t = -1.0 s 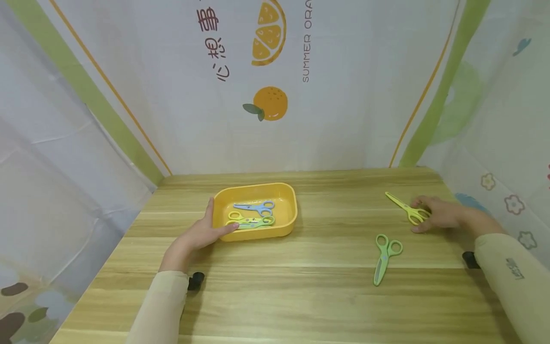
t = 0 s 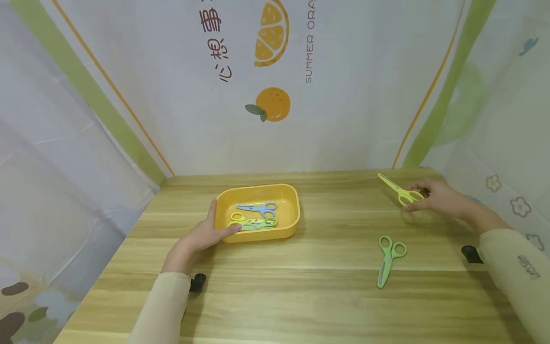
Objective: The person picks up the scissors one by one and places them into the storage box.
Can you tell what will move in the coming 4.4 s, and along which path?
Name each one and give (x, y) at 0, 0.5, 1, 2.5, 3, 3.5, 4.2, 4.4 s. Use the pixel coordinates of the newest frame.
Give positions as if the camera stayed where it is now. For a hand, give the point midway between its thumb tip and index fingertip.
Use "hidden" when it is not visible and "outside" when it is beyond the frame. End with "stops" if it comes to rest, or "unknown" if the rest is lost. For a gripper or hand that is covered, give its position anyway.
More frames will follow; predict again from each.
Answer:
yellow scissors: (400, 191) (381, 179) (362, 172) (289, 174) (276, 189) (271, 197) (258, 211) (257, 212)
right hand: (400, 199) (381, 188) (362, 182) (290, 185) (276, 197) (271, 205) (258, 219) (257, 221)

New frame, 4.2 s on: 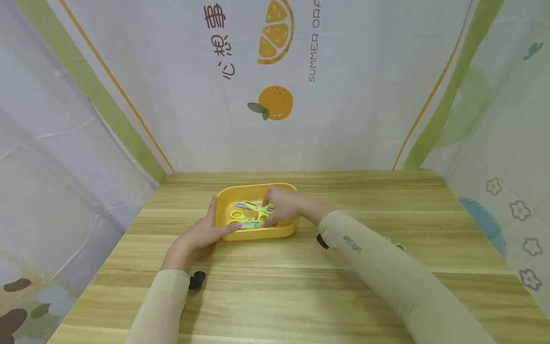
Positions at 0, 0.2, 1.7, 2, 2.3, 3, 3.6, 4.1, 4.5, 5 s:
light green scissors: (400, 247) (400, 247) (400, 247) (400, 247) (400, 247) (400, 247) (400, 247) (400, 247) (400, 247) (387, 261)
right hand: (259, 218) (257, 219) (278, 192) (289, 192) (303, 197) (332, 208) (362, 236) (380, 246) (384, 251) (383, 253)

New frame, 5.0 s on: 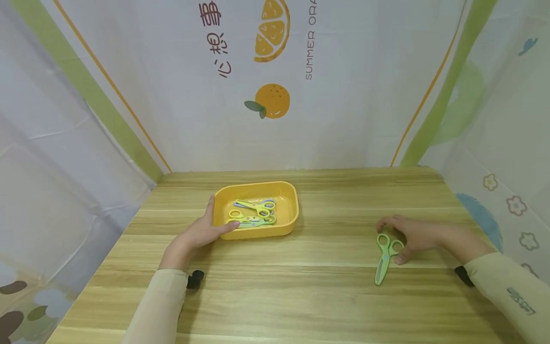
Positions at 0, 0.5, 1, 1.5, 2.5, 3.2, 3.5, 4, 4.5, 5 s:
light green scissors: (385, 256) (385, 257) (381, 251) (379, 249) (379, 245) (374, 221) (362, 205) (339, 192) (303, 186) (286, 190)
right hand: (382, 249) (382, 250) (379, 246) (379, 244) (380, 241) (379, 219) (368, 202) (345, 190) (311, 185) (292, 186)

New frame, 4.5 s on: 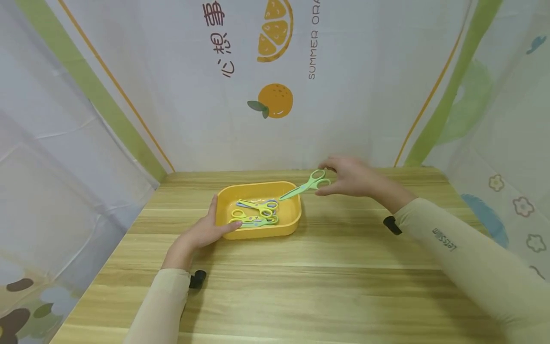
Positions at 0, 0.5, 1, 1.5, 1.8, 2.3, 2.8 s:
light green scissors: (306, 186) (289, 190) (290, 197) (274, 203) (274, 206) (277, 215) (277, 215)
right hand: (314, 185) (295, 186) (295, 195) (281, 200) (281, 203) (283, 198) (289, 193)

